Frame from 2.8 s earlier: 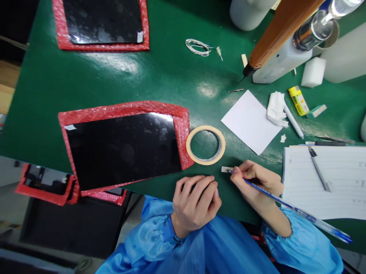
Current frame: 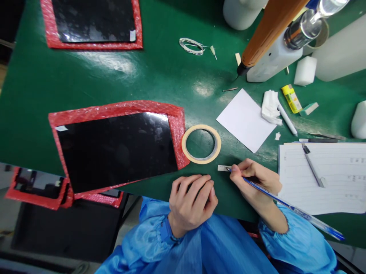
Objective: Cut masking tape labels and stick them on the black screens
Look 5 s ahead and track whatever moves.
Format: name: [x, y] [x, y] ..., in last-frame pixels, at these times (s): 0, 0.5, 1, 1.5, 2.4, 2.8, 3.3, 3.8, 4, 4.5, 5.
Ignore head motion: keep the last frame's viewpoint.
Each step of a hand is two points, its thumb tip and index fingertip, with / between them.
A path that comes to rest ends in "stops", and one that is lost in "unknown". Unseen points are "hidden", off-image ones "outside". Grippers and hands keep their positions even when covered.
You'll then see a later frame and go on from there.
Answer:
blue pen: [286, 204] [285, 203] [285, 203] [287, 204] [286, 203] [286, 204] [288, 205] [305, 207] [271, 199] [277, 179] [277, 179]
white utility knife: [313, 166] [313, 166] [313, 166] [313, 166] [313, 166] [313, 166] [313, 166] [313, 166] [313, 166] [313, 166] [273, 192]
left hand: [208, 182]/[214, 182] [208, 183]/[214, 183] [207, 183]/[214, 182] [207, 184]/[214, 182] [207, 183]/[214, 183] [208, 184]/[214, 183] [209, 183]/[214, 183] [209, 183]/[214, 183] [209, 184]/[215, 183] [210, 189]/[216, 188] [213, 191]/[218, 188]
right hand: [231, 163]/[246, 183] [231, 164]/[245, 183] [231, 163]/[246, 184] [232, 163]/[247, 183] [231, 164]/[246, 184] [231, 164]/[246, 184] [232, 164]/[246, 184] [260, 165]/[262, 182] [252, 164]/[252, 167] [296, 166]/[307, 158] [268, 189]/[271, 190]

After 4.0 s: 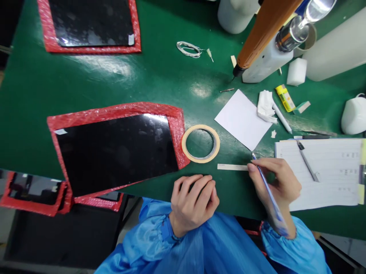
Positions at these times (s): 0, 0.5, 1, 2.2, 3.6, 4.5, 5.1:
blue pen: [269, 193] [273, 172] stops
white utility knife: [308, 161] [308, 161] [272, 188] [235, 205] [240, 209] [244, 217] [283, 197]
left hand: [210, 182]/[215, 181] [211, 186]/[217, 186] [214, 189]/[218, 185] [231, 219]/[229, 187] [232, 218]/[232, 188] [231, 218]/[232, 190] [227, 212]/[228, 190]
right hand: [251, 162]/[250, 164] [292, 162]/[302, 154] [267, 185]/[269, 186] [226, 192]/[231, 206] [230, 194]/[233, 207] [230, 197]/[233, 211] [276, 187]/[276, 188]

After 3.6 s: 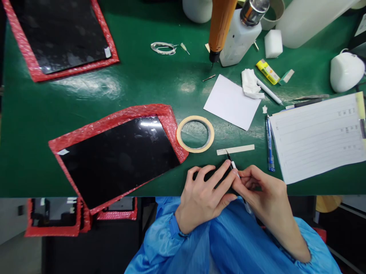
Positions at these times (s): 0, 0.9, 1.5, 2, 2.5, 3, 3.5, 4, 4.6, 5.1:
white utility knife: [238, 179] [240, 182] [278, 160] [285, 126] stops
metal tweezers: [310, 98] [310, 98] [310, 98] [310, 98] [313, 92] [316, 86] [239, 139] [234, 142] stops
left hand: [238, 194]/[235, 169] [238, 195]/[236, 171] [233, 191]/[231, 171] [226, 182]/[229, 171] [224, 180]/[228, 172] [225, 178]/[227, 170] [227, 179]/[226, 170] [225, 179]/[225, 170] stops
right hand: [231, 172]/[239, 185] [232, 175]/[239, 189] [276, 157]/[277, 159] [276, 137]/[280, 136] [284, 102]/[282, 93] [311, 93]/[320, 89] [238, 139]/[234, 141] [231, 141]/[233, 143] [231, 140]/[234, 142] [229, 139]/[233, 141]

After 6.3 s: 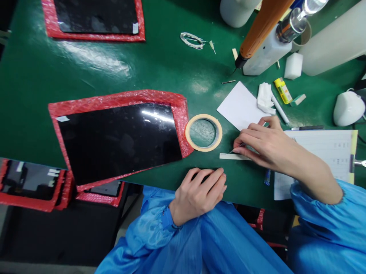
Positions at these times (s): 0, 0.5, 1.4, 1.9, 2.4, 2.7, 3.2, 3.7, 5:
metal tweezers: [236, 148] [236, 149] [238, 149] [239, 149] [245, 157] [243, 157] [248, 158] [221, 165] [257, 143]
black screen on red bubble wrap: [120, 142] [120, 142] [120, 142] [120, 142] [120, 142] [120, 142] [120, 142] [120, 142] [156, 169]
small masking tape label: [224, 156] [224, 156] [224, 156] [224, 156] [224, 156] [224, 156] [223, 157] [213, 161] [241, 134]
small white sticker: [63, 119] [63, 119] [63, 119] [63, 119] [63, 119] [63, 119] [63, 119] [63, 119] [99, 151]
left hand: [222, 182]/[225, 176] [223, 182]/[225, 176] [225, 182]/[225, 176] [224, 181]/[224, 175] [224, 181]/[224, 175] [223, 181]/[225, 176] [225, 182]/[225, 176] [80, 162]/[54, 157] [112, 194]/[119, 183]
right hand: [235, 146]/[238, 150] [237, 148]/[237, 149] [237, 150]/[237, 151] [237, 150]/[237, 150] [238, 156]/[240, 157] [237, 157]/[239, 159] [249, 161]/[250, 166] [216, 171]/[219, 169] [250, 144]/[248, 145]

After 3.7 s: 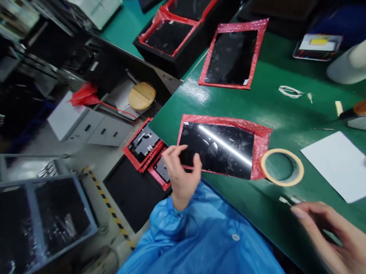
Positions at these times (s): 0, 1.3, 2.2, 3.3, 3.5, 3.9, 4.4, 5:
metal tweezers: [299, 209] outside hidden hidden hidden hidden hidden hidden
black screen on red bubble wrap: [216, 149] [215, 180] [251, 203] stops
small masking tape label: [284, 200] [337, 192] hidden hidden hidden hidden hidden hidden
small white sticker: [186, 123] [188, 150] [219, 161] [218, 160] [218, 161] [219, 161] [219, 161] [217, 159]
left hand: [193, 154]/[187, 147] [189, 182]/[186, 177] [203, 170]/[202, 178] [211, 172]/[220, 166] [210, 172]/[219, 167] [210, 173]/[220, 165] [210, 173]/[221, 167] [210, 173]/[224, 164]
right hand: [294, 211]/[292, 212] [347, 206]/[342, 205] [291, 188]/[287, 183] [210, 155]/[216, 160] [210, 155]/[216, 160] [214, 155]/[217, 161] [217, 158]/[221, 161] [215, 160]/[220, 163]

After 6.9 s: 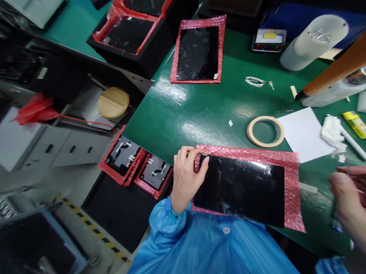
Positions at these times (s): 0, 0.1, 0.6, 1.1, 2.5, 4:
metal tweezers: [339, 171] [310, 171] [249, 160] [219, 157] stops
small masking tape label: hidden [300, 155] [238, 153] [206, 154] stops
left hand: [203, 156]/[204, 153] [203, 155]/[202, 154] [203, 155]/[205, 158] [203, 172]/[208, 173] [201, 171]/[206, 171] [200, 171]/[206, 167]
right hand: [316, 168]/[338, 177] [292, 171]/[307, 174] [252, 162]/[250, 164] [219, 156]/[224, 161] stops

